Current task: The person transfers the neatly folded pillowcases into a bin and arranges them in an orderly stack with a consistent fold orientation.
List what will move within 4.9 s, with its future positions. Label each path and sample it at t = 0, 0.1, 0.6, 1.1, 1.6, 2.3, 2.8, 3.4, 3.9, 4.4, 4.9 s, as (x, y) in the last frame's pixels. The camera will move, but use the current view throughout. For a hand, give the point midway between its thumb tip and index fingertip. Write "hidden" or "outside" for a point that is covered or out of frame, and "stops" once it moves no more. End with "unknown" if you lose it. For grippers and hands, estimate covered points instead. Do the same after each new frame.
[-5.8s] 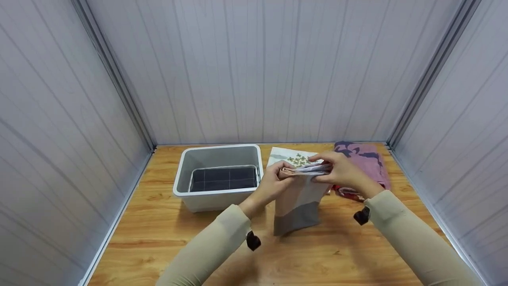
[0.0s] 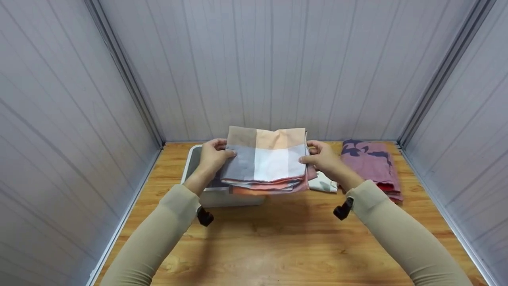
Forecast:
grey and peach checked pillowcase: (266, 159) (263, 157) (249, 154) (236, 152) (227, 153) (224, 158) (225, 161) (225, 161) (227, 169) stops
left hand: (231, 146) (229, 145) (216, 140) (205, 134) (199, 133) (198, 139) (197, 145) (197, 149) (197, 152) (214, 154) (234, 158)
right hand: (296, 152) (295, 152) (283, 148) (272, 144) (261, 144) (255, 150) (253, 155) (254, 157) (260, 156) (270, 155) (282, 158)

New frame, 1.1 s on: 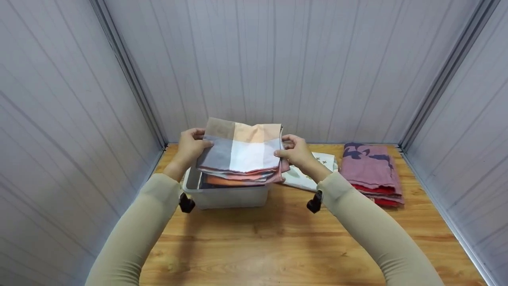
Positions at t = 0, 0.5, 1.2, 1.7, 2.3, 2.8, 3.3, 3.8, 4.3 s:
grey and peach checked pillowcase: (242, 152) (233, 153) (229, 157) (230, 161) (229, 161) (232, 169) stops
left hand: (208, 136) (202, 134) (201, 140) (200, 146) (199, 150) (200, 153) (216, 155) (236, 160) (249, 166)
right hand: (274, 146) (263, 146) (257, 152) (255, 157) (255, 159) (261, 158) (271, 157) (284, 160) (292, 164)

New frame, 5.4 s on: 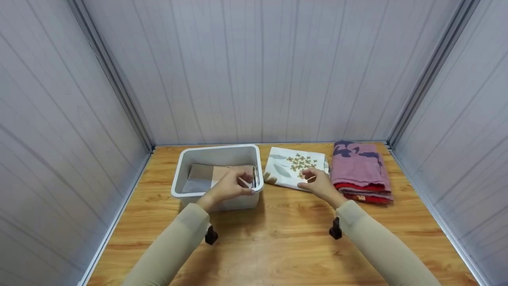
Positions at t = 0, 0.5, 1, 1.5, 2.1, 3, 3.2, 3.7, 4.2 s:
white floral pillowcase: (295, 167) (295, 167) (295, 167) (295, 167) (294, 167) (294, 167) (294, 170) (293, 177) (295, 181)
right hand: (297, 178) (302, 182) (303, 182) (304, 182) (305, 184) (307, 185) (307, 188) (309, 194) (310, 199)

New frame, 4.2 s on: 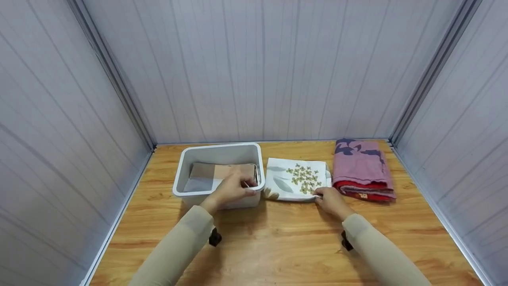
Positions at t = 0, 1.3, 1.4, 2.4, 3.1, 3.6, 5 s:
white floral pillowcase: (297, 180) (298, 191) (298, 191) (298, 194) (299, 197) (305, 197) (305, 193)
left hand: (254, 189) (287, 212) (284, 214) (273, 213) (277, 204) (280, 195) (264, 177)
right hand: (312, 197) (316, 207) (316, 207) (320, 207) (324, 199) (329, 195) (332, 171)

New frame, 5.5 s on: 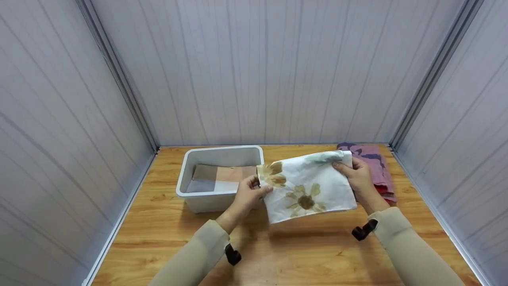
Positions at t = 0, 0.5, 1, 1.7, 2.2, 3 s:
white floral pillowcase: (307, 186) (303, 187) (293, 192) (289, 196) (288, 186) hidden
left hand: (268, 182) (263, 174) (259, 171) (261, 171) (253, 164) unknown
right hand: (332, 161) (330, 163) (320, 171) (309, 186) (315, 177) unknown

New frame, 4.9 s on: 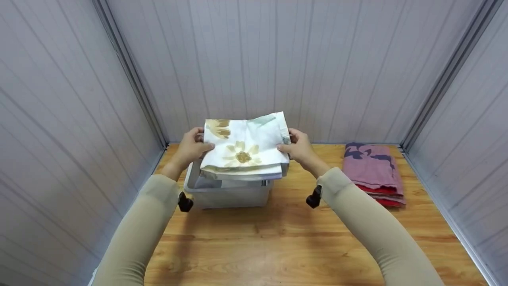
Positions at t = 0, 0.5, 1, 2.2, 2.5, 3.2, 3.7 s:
white floral pillowcase: (245, 147) (234, 149) (229, 158) (230, 172) (238, 174) stops
left hand: (210, 138) (200, 138) (197, 148) (196, 155) (204, 154) (231, 156) (246, 161)
right hand: (276, 138) (265, 142) (260, 152) (261, 163) (264, 162) (281, 160) (292, 160)

